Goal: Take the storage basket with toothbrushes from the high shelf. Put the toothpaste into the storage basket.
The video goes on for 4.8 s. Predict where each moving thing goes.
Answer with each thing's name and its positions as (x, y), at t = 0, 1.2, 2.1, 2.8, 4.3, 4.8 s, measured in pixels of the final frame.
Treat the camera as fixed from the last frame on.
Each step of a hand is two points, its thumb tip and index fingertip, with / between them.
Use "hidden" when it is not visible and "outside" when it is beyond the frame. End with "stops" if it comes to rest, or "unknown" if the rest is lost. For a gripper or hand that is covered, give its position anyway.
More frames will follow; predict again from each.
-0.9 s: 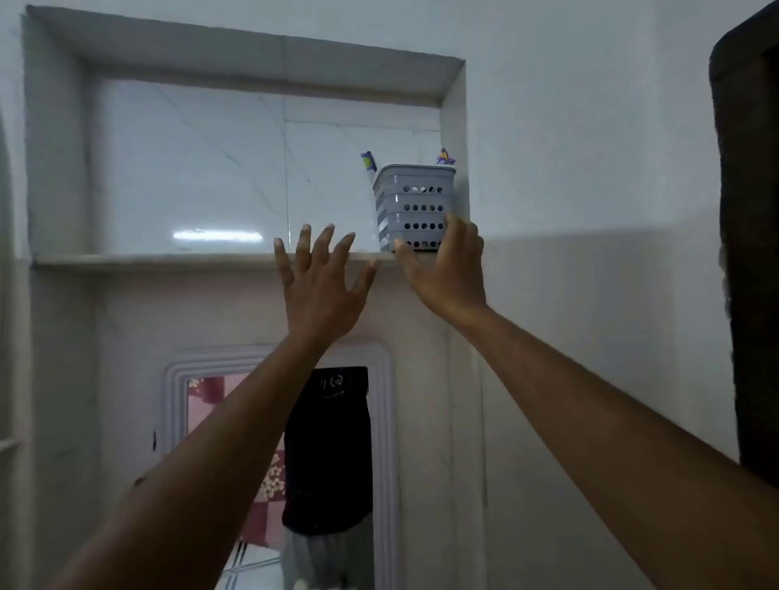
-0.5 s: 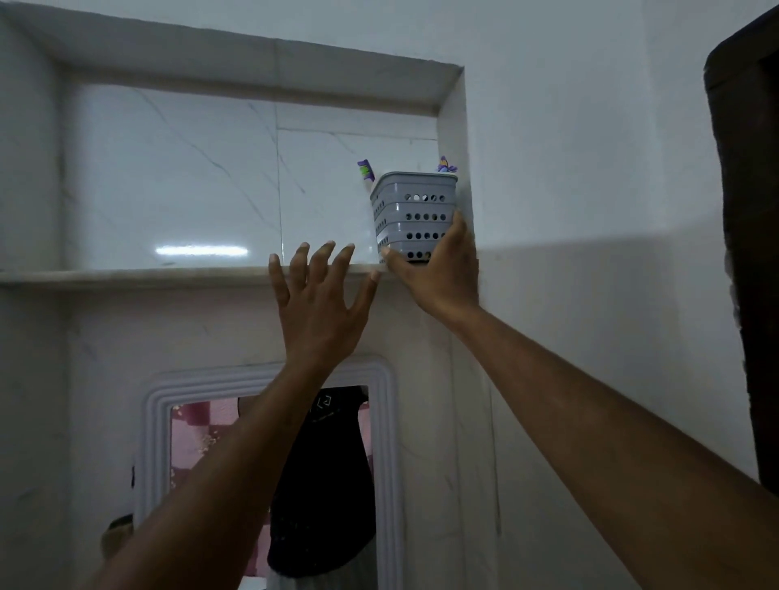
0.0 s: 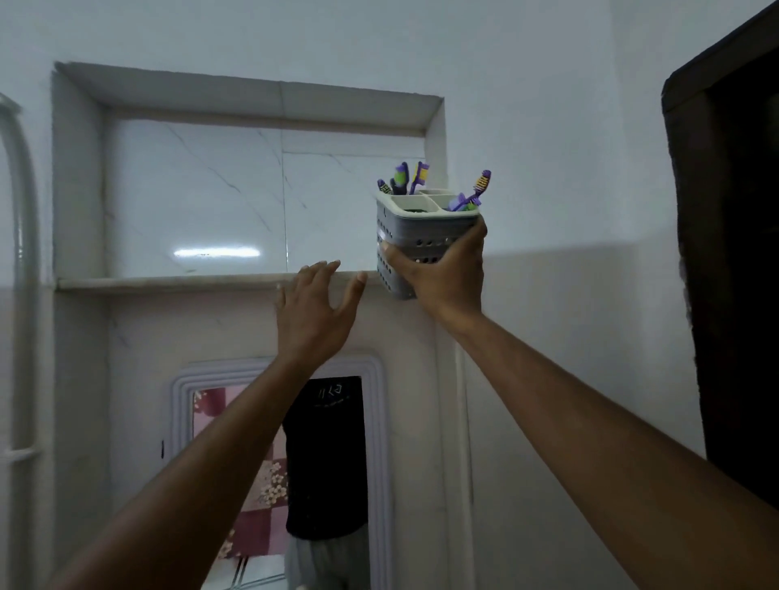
gray perforated toothbrush basket: (426, 241) outside outside outside outside outside
left hand: (360, 273)/(336, 260) outside outside outside outside outside
right hand: (381, 242)/(466, 210) outside outside outside outside outside

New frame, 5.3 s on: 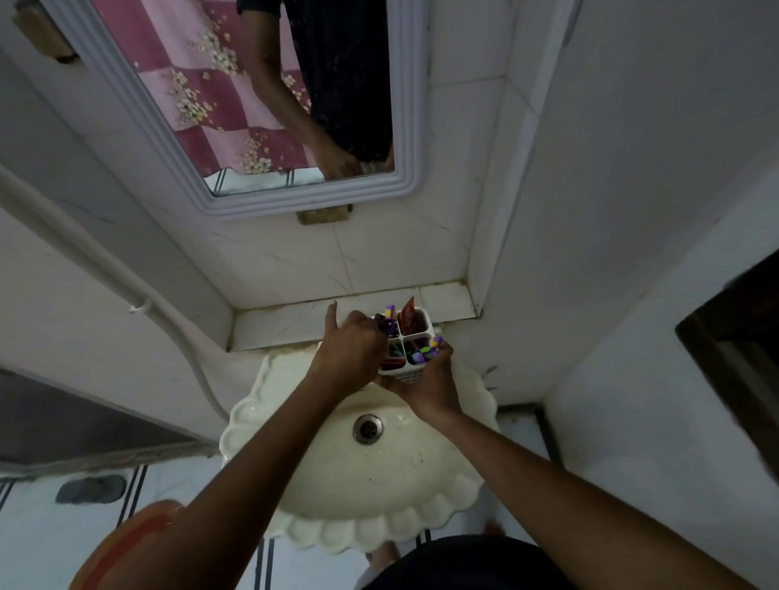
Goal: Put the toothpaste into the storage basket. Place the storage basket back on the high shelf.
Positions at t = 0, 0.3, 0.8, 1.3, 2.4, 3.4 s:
gray perforated toothbrush basket: (407, 344) (405, 344) (403, 338) (428, 268) hidden hidden
red toothpaste tube: (408, 317) (405, 316) (408, 309) (437, 197) hidden hidden
red and purple toothpaste tube with white cap: (392, 361) (391, 359) (387, 349) (401, 255) hidden hidden
left hand: (376, 352)/(375, 351) (380, 349)/(376, 343) (339, 313)/(329, 304) (332, 242)/(321, 224) unknown
right hand: (370, 376)/(428, 343) (368, 374)/(428, 339) (370, 367)/(430, 326) (383, 274)/(461, 226) unknown

